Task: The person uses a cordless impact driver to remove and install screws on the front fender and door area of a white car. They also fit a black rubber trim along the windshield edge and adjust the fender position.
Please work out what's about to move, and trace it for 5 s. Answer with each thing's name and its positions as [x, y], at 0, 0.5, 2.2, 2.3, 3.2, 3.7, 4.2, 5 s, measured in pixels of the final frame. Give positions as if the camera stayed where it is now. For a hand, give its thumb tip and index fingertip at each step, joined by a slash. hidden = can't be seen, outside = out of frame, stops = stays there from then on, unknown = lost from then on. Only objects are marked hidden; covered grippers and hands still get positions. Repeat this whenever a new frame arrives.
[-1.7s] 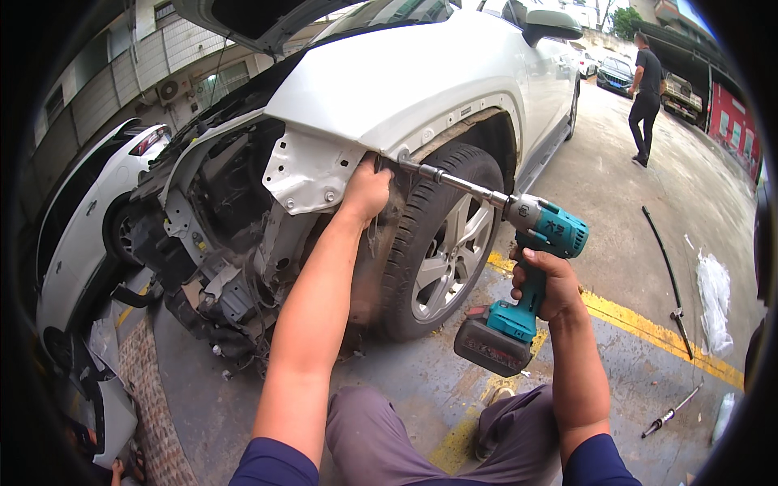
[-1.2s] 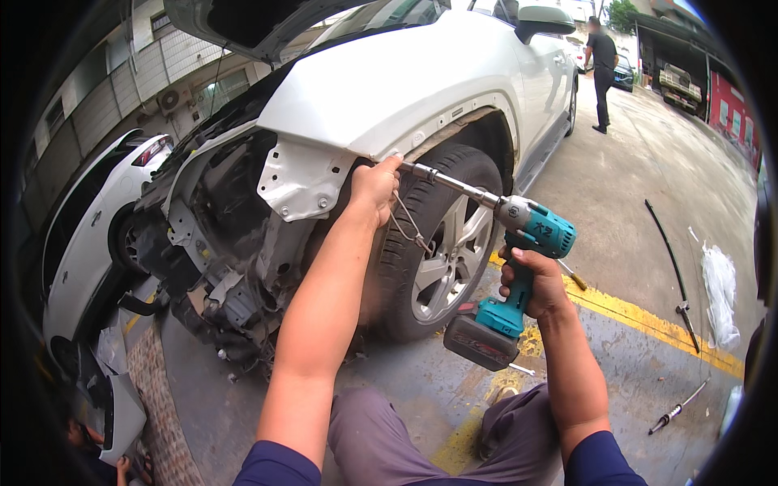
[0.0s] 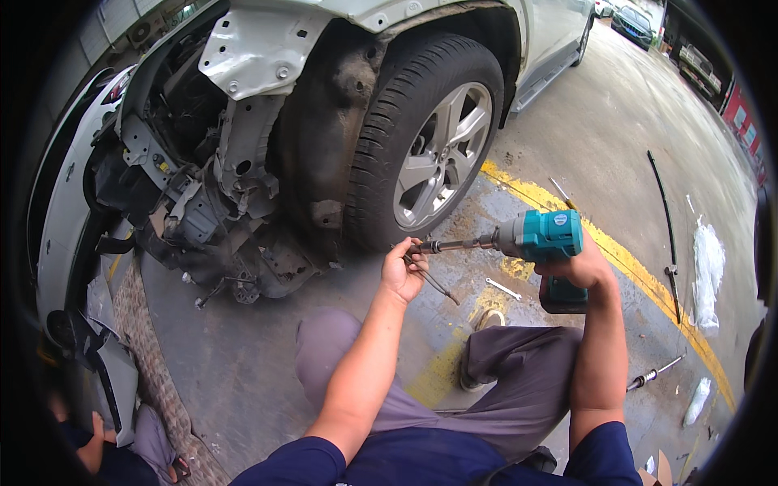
teal cordless impact driver: [545, 238] [556, 226] [590, 220] [585, 216] [510, 186] [508, 179] [541, 193] [571, 317]
silver washer: hidden [413, 246] [472, 267] stops
left hand: [407, 234]/[414, 237] [401, 239]/[413, 237] [369, 125]/[414, 137] [354, 110]/[399, 119] [233, 39]/[246, 63] [312, 89]/[230, 85] [277, 88]/[233, 81] [181, 64]/[186, 61]
right hand: [541, 271]/[538, 237] [549, 261]/[546, 239] [554, 249]/[558, 219] [548, 243]/[553, 210] [465, 227]/[477, 187] [461, 218]/[474, 188] [481, 231]/[498, 191] [552, 328]/[552, 323]

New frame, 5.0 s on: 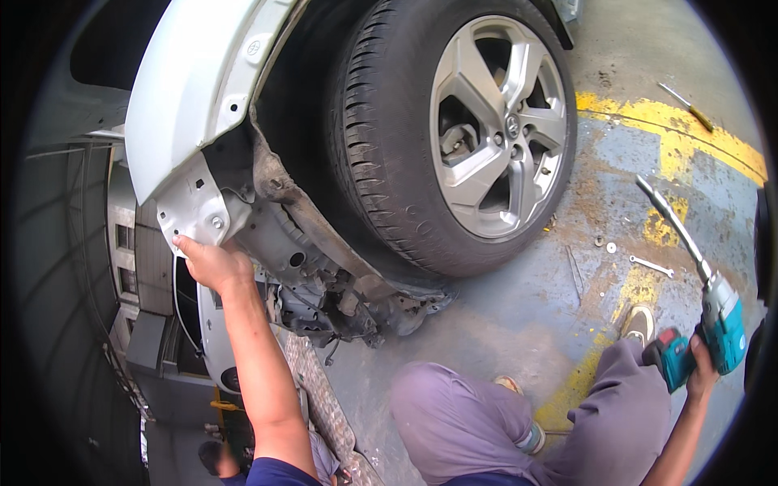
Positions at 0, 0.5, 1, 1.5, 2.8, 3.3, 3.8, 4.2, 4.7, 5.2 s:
teal cordless impact driver: [720, 326] [704, 365] [698, 373] [673, 310] [698, 379] stops
yellow-handled screwdriver: [693, 111] [693, 111] [693, 111] [693, 111] [693, 111] [693, 111] [703, 132] [666, 131] [272, 283] [267, 256]
left hand: [175, 238]/[186, 221] [180, 230]/[195, 225] [182, 225]/[197, 215] [248, 282]/[245, 262] [443, 157]/[418, 129] [435, 132]/[365, 132] [393, 156]/[345, 139] [443, 158]/[393, 128] [177, 243]/[181, 236] [176, 216]/[188, 209]
right hand: [698, 341]/[700, 329] [687, 373]/[688, 372] [683, 373]/[683, 372] [689, 376]/[685, 374] [714, 239]/[716, 243] [710, 155]/[712, 145] [693, 160]/[699, 157] [691, 179]/[697, 184] [361, 352]/[388, 335] [274, 317]/[300, 314]

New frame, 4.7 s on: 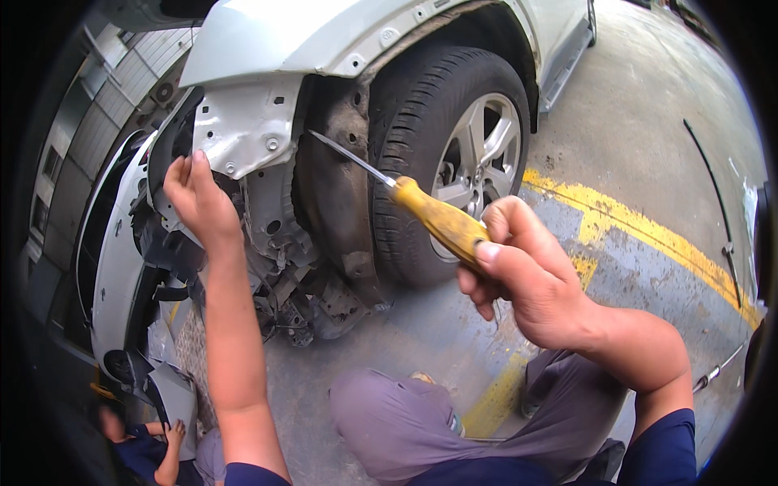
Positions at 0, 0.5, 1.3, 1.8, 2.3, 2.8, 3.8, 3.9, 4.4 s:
teal cordless impact driver: [609, 390] [609, 390] [609, 390] [609, 390] [609, 390] [609, 390] [585, 353] [581, 352] hidden
yellow-handled screwdriver: [413, 198] [350, 192] [324, 171] [323, 163] [321, 164] [318, 170] [319, 173] [319, 174] [324, 171]
left hand: [193, 157]/[186, 155] [193, 132]/[200, 134] [212, 133]/[217, 130] [260, 186]/[271, 180] [331, 157]/[369, 146] [319, 157]/[329, 163] [331, 161]/[342, 165] [328, 166]/[346, 163] [338, 162]/[351, 164]
right hand: [483, 247]/[491, 243] [400, 226]/[411, 232] [341, 184]/[325, 200] [330, 177]/[328, 175] [323, 178]/[323, 171] [545, 247]/[556, 223] [591, 364]/[597, 362] [587, 366]/[592, 363] [602, 393]/[616, 398]

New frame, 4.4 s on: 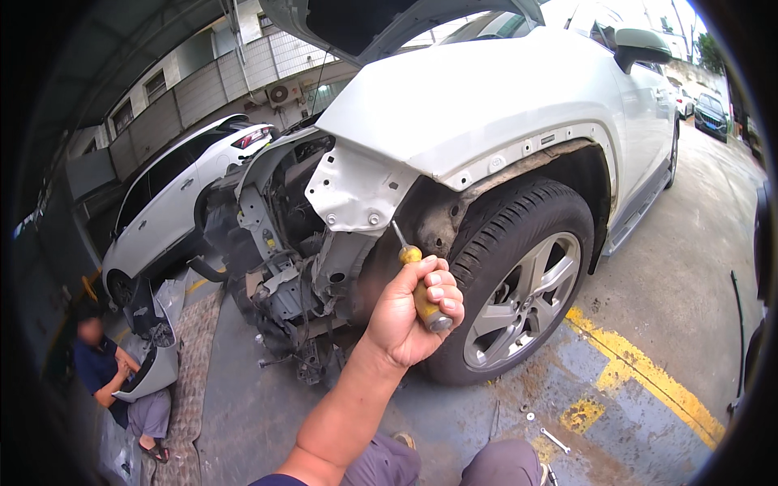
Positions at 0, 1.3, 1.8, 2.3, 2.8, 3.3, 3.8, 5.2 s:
teal cordless impact driver: hidden [588, 428] [482, 374] [505, 366] [515, 357] [519, 347] [500, 395] [495, 412]
yellow-handled screwdriver: [412, 258] [434, 267] [422, 262] [442, 270] [429, 264] [433, 264] [441, 255] [443, 255]
left hand: [428, 258]/[438, 265] [461, 265]/[464, 266] [453, 257]/[459, 262] [465, 256]/[464, 262] [462, 256]/[463, 263] [465, 258]/[467, 264] [467, 261]/[466, 259] [474, 250]/[470, 254]
right hand: outside [520, 442]/[527, 421] [469, 404]/[479, 345] [503, 388]/[505, 327] [497, 374]/[507, 331] [511, 371]/[517, 310] [478, 398]/[497, 346] [483, 407]/[494, 365]

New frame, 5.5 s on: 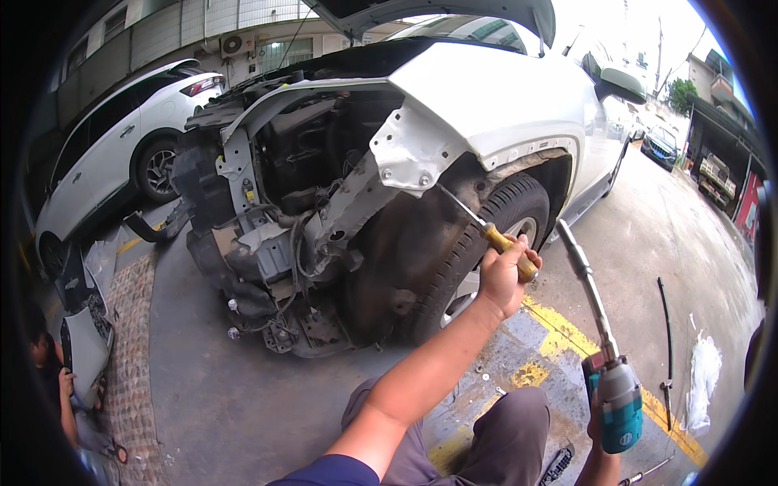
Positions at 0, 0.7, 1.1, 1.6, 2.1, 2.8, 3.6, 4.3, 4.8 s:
teal cordless impact driver: [617, 405] [547, 462] hidden hidden hidden [530, 465] stops
yellow-handled screwdriver: [495, 236] [325, 369] hidden hidden hidden hidden hidden [366, 419] [366, 419]
left hand: [521, 238]/[515, 239] [332, 393]/[321, 373] [353, 413]/[346, 403] [360, 149]/[359, 134] [334, 156]/[338, 168] [438, 75]/[418, 74] [408, 96]/[383, 83] [647, 311]/[638, 322] [675, 368]/[666, 378]
right hand: [598, 390]/[612, 374] [539, 471]/[543, 468] [527, 458]/[530, 459] [543, 387]/[548, 386] [563, 359]/[567, 362] [632, 415]/[628, 420] [676, 308]/[675, 316] [691, 258]/[690, 263] [681, 250]/[677, 254]

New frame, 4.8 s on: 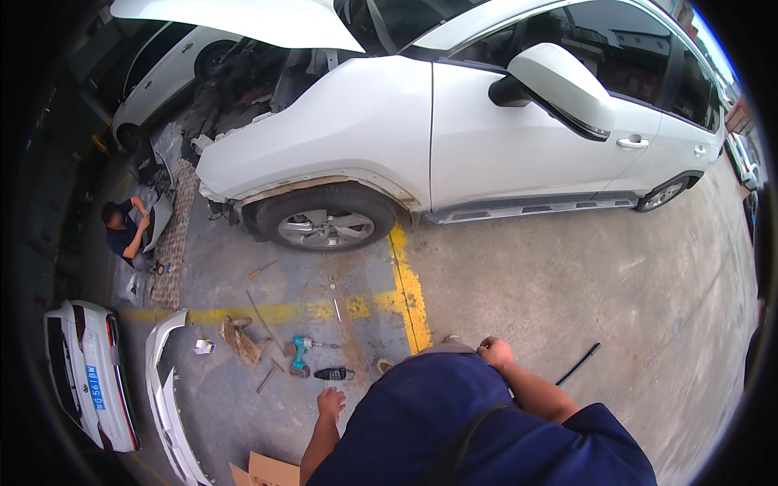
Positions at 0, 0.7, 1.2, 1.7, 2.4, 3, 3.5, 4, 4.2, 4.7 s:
left hand: [334, 386]/[336, 385] [350, 377]/[352, 376] [374, 398]/[374, 398] [367, 393]/[369, 398] [369, 391]/[370, 392] [364, 391]/[360, 392] [335, 334]/[336, 333] [395, 363]/[399, 365] [410, 350]/[413, 351] [453, 375]/[456, 375]
right hand: [480, 350]/[482, 348] [487, 345]/[488, 343] [495, 348]/[496, 347] [491, 355]/[492, 354] [497, 343]/[498, 344] [473, 269]/[475, 275] [461, 196]/[464, 203] [509, 214]/[513, 219] [536, 206]/[539, 210] [605, 202]/[608, 202]

